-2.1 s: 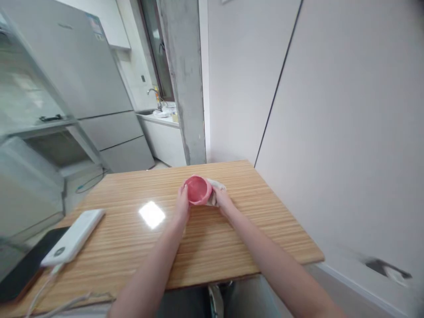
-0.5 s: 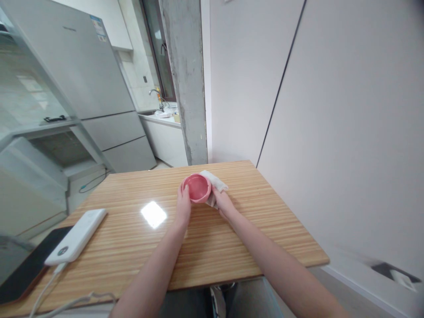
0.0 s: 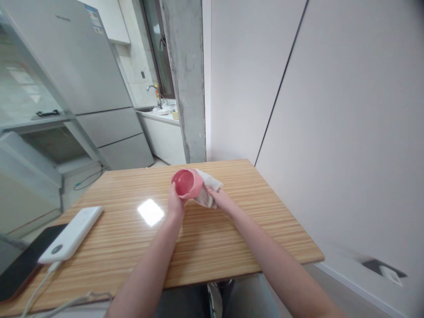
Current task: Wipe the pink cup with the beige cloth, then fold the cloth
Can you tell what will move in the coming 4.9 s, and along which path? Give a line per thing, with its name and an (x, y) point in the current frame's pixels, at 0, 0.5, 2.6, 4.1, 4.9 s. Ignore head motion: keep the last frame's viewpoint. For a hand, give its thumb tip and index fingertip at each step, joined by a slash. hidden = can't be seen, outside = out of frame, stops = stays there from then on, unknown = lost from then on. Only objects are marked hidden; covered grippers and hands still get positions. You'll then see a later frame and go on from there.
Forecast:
pink cup: (187, 184) (204, 184) (252, 180) stops
beige cloth: (207, 188) (209, 214) (195, 192) (198, 196) (196, 198)
right hand: (206, 187)/(203, 183) (213, 181)/(214, 172) (221, 188)/(225, 182) (227, 190)/(225, 183) (207, 194)/(212, 183)

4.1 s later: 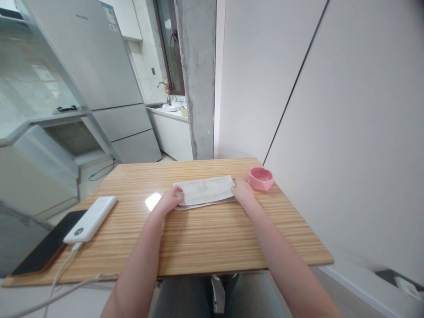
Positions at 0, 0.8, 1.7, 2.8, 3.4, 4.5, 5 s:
beige cloth: (205, 192) (203, 193) (205, 190) (209, 191) (286, 220) stops
left hand: (181, 199)/(183, 194) (191, 193)/(192, 187) (200, 187)/(200, 182) (197, 193)/(201, 186) (210, 200)/(210, 205) unknown
right hand: (234, 187)/(232, 181) (214, 190)/(219, 180) (213, 196)/(208, 189) (200, 199)/(198, 194) (267, 209)/(272, 206) (215, 196)/(205, 190) (251, 180)/(253, 174)

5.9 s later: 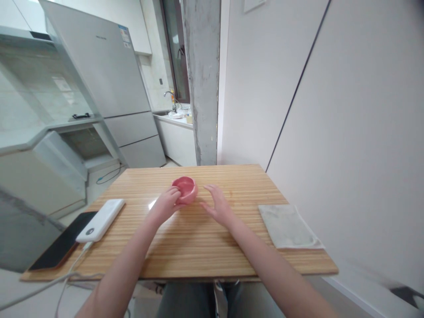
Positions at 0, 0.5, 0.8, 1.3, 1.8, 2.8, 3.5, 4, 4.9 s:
pink cup: (185, 190) (147, 193) (149, 193) (146, 194) (146, 194) (146, 194) (146, 194) (146, 192) (212, 196)
beige cloth: (289, 227) (289, 227) (294, 228) (208, 220) (147, 228) (123, 231) stops
left hand: (185, 204)/(180, 202) (154, 201)/(148, 201) (157, 199)/(151, 191) (191, 224)/(189, 215) (131, 224)/(133, 219) (213, 202)/(216, 197) (211, 201)/(215, 197) (156, 194)/(151, 197) (218, 208)/(217, 205)
right hand: (202, 204)/(202, 191) (210, 196)/(207, 189) (258, 206)/(263, 195) (204, 232)/(199, 221) (191, 252)/(187, 243) (212, 199)/(205, 191) (212, 197)/(207, 191) (233, 183)/(231, 179) (221, 189)/(215, 185)

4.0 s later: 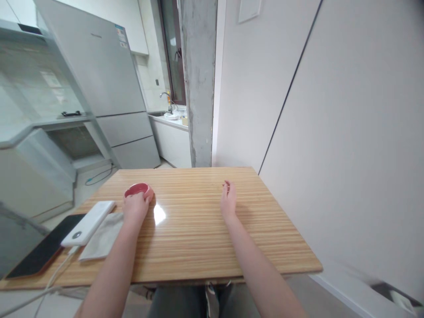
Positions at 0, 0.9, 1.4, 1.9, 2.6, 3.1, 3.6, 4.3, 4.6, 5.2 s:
pink cup: (138, 193) (206, 199) (206, 200) (204, 200) (203, 192) (202, 187) (188, 186) (190, 186) stops
beige cloth: (106, 236) (106, 236) (122, 232) (154, 225) (203, 194) (208, 188) (199, 190) (199, 193) stops
left hand: (149, 196)/(144, 199) (211, 210)/(210, 207) (108, 227)/(110, 226) (155, 216)/(150, 217) unknown
right hand: (226, 185)/(224, 182) (214, 191)/(209, 187) (214, 190)/(209, 187) (210, 190)/(209, 182) (208, 203)/(203, 200) (204, 201)/(203, 201) (197, 202)/(195, 202) (196, 202)/(194, 201) (198, 202)/(193, 198) (200, 202)/(196, 201)

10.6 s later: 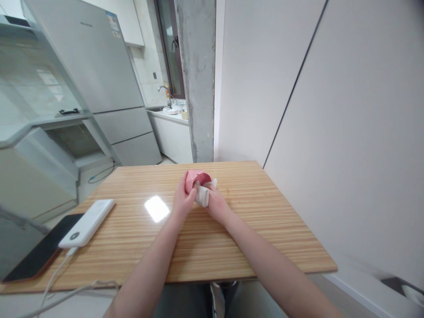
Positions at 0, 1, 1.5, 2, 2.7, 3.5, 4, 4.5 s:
beige cloth: (205, 193) (205, 193) (204, 192) (202, 194) (203, 194) (206, 186) (214, 186) (213, 186)
left hand: (196, 186)/(187, 171) (197, 186)/(186, 173) (196, 184)/(187, 173) (193, 183)/(187, 177) (196, 183)/(184, 175) (189, 185)/(186, 180) unknown
right hand: (201, 199)/(196, 194) (202, 199)/(198, 195) (202, 198)/(198, 196) (202, 200)/(197, 198) (201, 197)/(198, 197) (205, 195)/(201, 179) (211, 189)/(212, 175) (208, 191)/(213, 176)

